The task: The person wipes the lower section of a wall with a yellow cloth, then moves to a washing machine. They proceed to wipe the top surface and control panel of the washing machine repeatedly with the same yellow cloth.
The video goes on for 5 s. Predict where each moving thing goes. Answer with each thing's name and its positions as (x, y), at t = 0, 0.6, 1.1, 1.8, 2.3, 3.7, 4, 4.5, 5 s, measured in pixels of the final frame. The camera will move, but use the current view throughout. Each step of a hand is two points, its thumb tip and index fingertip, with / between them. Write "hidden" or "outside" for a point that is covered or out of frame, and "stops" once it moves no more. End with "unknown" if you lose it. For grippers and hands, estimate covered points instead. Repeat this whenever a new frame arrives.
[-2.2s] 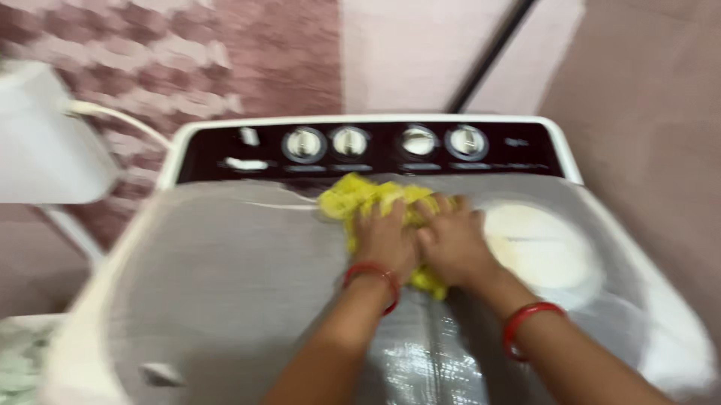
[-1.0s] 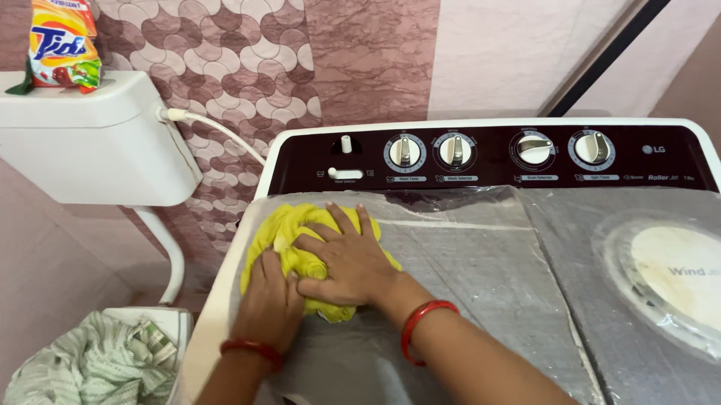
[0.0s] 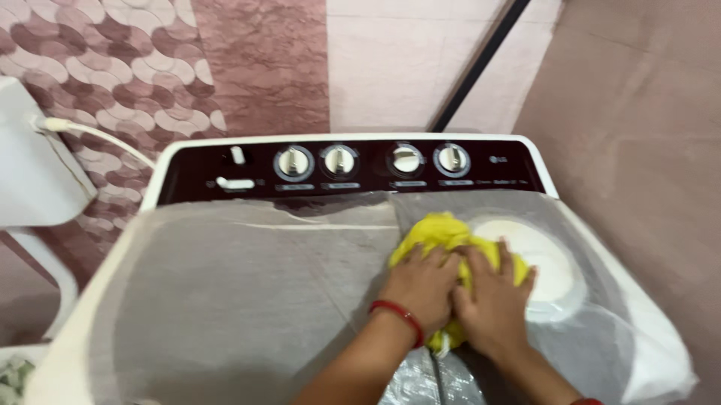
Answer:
yellow cloth: (453, 261) (146, 292) (454, 237) (480, 254) (181, 299) (168, 302) (150, 300) (528, 217) (435, 228)
left hand: (451, 287)/(455, 261) (140, 308)/(127, 291) (477, 244)/(460, 216) (471, 282)/(472, 267) (177, 342)/(171, 301) (141, 348)/(146, 313) (149, 330)/(137, 303) (554, 225)/(547, 207) (426, 250)/(432, 226)
right hand: (455, 288)/(463, 250) (131, 316)/(132, 284) (480, 238)/(475, 220) (477, 290)/(493, 260) (159, 348)/(174, 303) (121, 371)/(137, 316) (135, 338)/(143, 295) (554, 227)/(562, 205) (429, 254)/(441, 222)

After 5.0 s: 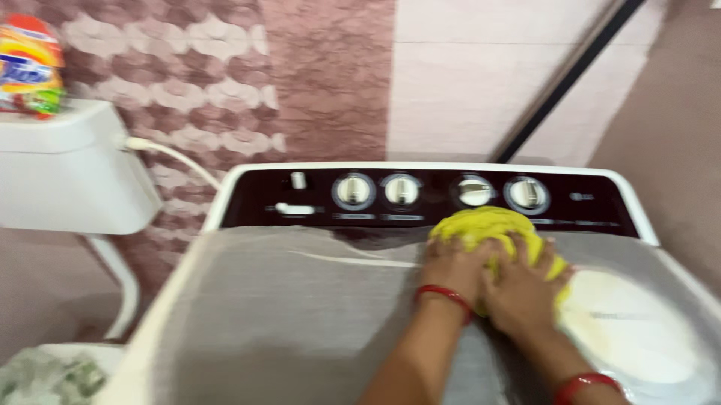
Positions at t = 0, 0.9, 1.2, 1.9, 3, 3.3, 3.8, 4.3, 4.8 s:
yellow cloth: (493, 245) (353, 264) (570, 286) (273, 288) (639, 252) (669, 272) (339, 243) (299, 242) (528, 237)
left hand: (482, 268)/(489, 243) (355, 303)/(356, 271) (586, 317)/(585, 290) (238, 332)/(246, 296) (696, 292)/(695, 263) (669, 303)/(683, 285) (286, 262)/(295, 243) (300, 257)/(271, 235) (544, 251)/(530, 235)
right hand: (485, 273)/(500, 240) (369, 306)/(363, 264) (584, 328)/(595, 284) (231, 348)/(237, 292) (684, 291)/(704, 267) (660, 305)/(698, 284) (295, 274)/(307, 237) (309, 258)/(335, 195) (557, 253)/(594, 228)

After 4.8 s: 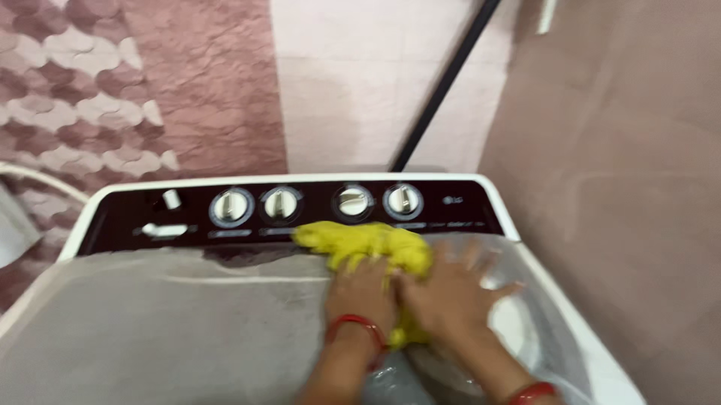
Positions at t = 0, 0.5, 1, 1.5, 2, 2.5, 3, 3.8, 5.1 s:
yellow cloth: (377, 261) (429, 279) (181, 282) (165, 322) (479, 288) (216, 343) (28, 392) (450, 309) (283, 303)
left hand: (394, 275)/(384, 257) (421, 306)/(420, 285) (161, 310)/(161, 280) (188, 344)/(159, 302) (503, 332)/(477, 287) (198, 377)/(199, 334) outside (467, 325)/(455, 298) (295, 322)/(289, 288)
right hand: (401, 278)/(442, 245) (421, 292)/(427, 281) (100, 305)/(133, 286) (158, 358)/(178, 342) (503, 333)/(506, 316) (169, 388)/(217, 308) outside (469, 326)/(490, 292) (288, 324)/(317, 290)

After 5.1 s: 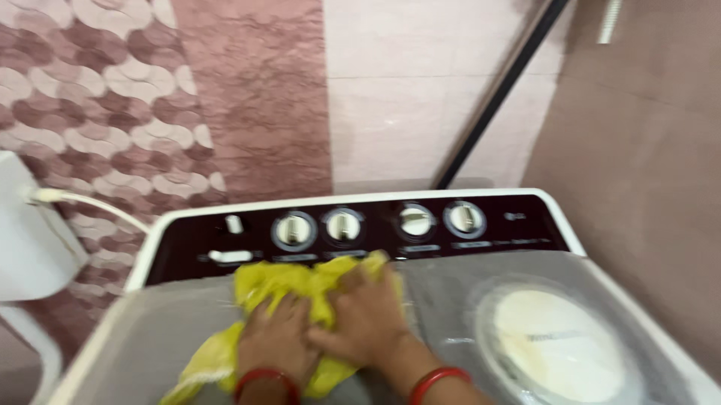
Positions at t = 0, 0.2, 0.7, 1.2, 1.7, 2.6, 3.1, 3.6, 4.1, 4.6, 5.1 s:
yellow cloth: (302, 313) (405, 294) (558, 293) (394, 287) (252, 287) (323, 305) (316, 294) (432, 279) (271, 303) (335, 310) (248, 294)
left hand: (314, 332)/(306, 298) (434, 308)/(426, 283) (588, 330)/(578, 306) (357, 310)/(355, 286) (226, 340)/(215, 301) (250, 265)/(265, 261) (223, 308)/(210, 276) (218, 314)/(203, 282) (197, 326)/(183, 282) (208, 309)/(196, 278) (183, 314)/(157, 278)
right hand: (310, 334)/(336, 299) (434, 311)/(451, 276) (589, 322)/(617, 298) (357, 306)/(384, 268) (210, 343)/(228, 294) (258, 383)/(299, 282) (271, 334)/(303, 265) (442, 304)/(468, 246) (236, 354)/(247, 273) (373, 357)/(370, 280) (205, 332)/(220, 261)

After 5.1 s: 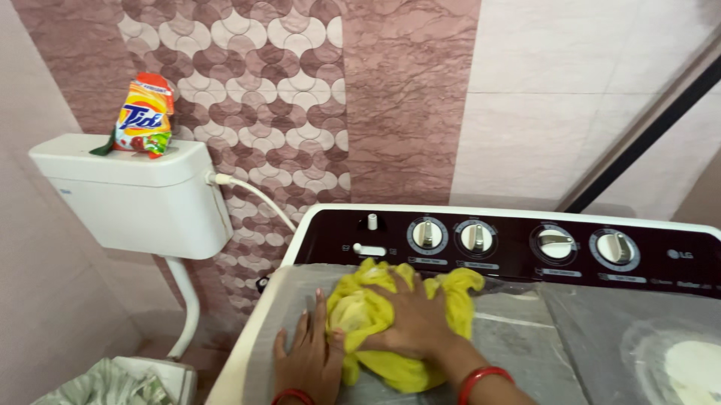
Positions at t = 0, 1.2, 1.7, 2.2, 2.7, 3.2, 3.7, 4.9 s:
yellow cloth: (397, 321) (360, 324) (385, 321) (459, 315) (363, 318) (523, 320) (349, 320) (369, 312)
left hand: (339, 330)/(317, 294) (417, 310)/(389, 280) (466, 320)/(443, 295) (511, 324)/(500, 292) (410, 307)/(389, 285) (605, 359)/(591, 324) (387, 312)/(365, 286) (401, 333)/(380, 305)
right hand: (361, 350)/(369, 285) (625, 355)/(633, 308) (637, 364)/(647, 319) (629, 364)/(640, 320) (630, 367)/(642, 324) (628, 368)/(638, 321) (629, 364)/(641, 321) (633, 363)/(645, 318)

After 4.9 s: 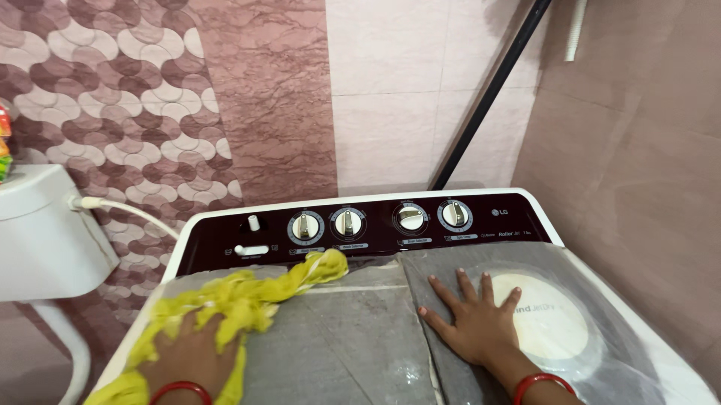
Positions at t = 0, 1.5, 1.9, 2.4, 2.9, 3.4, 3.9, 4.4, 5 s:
yellow cloth: (203, 326) (211, 328) (298, 317) (140, 381) (271, 306) (265, 373) (116, 377) (354, 316) (390, 388)
left hand: (239, 340)/(218, 316) (254, 295)/(228, 279) (367, 334)/(341, 283) (208, 364)/(154, 325) (334, 306)/(313, 261) outside/(310, 337) (175, 350)/(129, 320) (410, 341)/(397, 288) outside
right hand: (423, 315)/(435, 276) (420, 308)/(427, 271) (408, 311)/(419, 272) (399, 322)/(414, 276) (411, 320)/(419, 275) (411, 317)/(412, 276) (426, 319)/(428, 284) (442, 316)/(435, 284) (444, 290)/(444, 256)

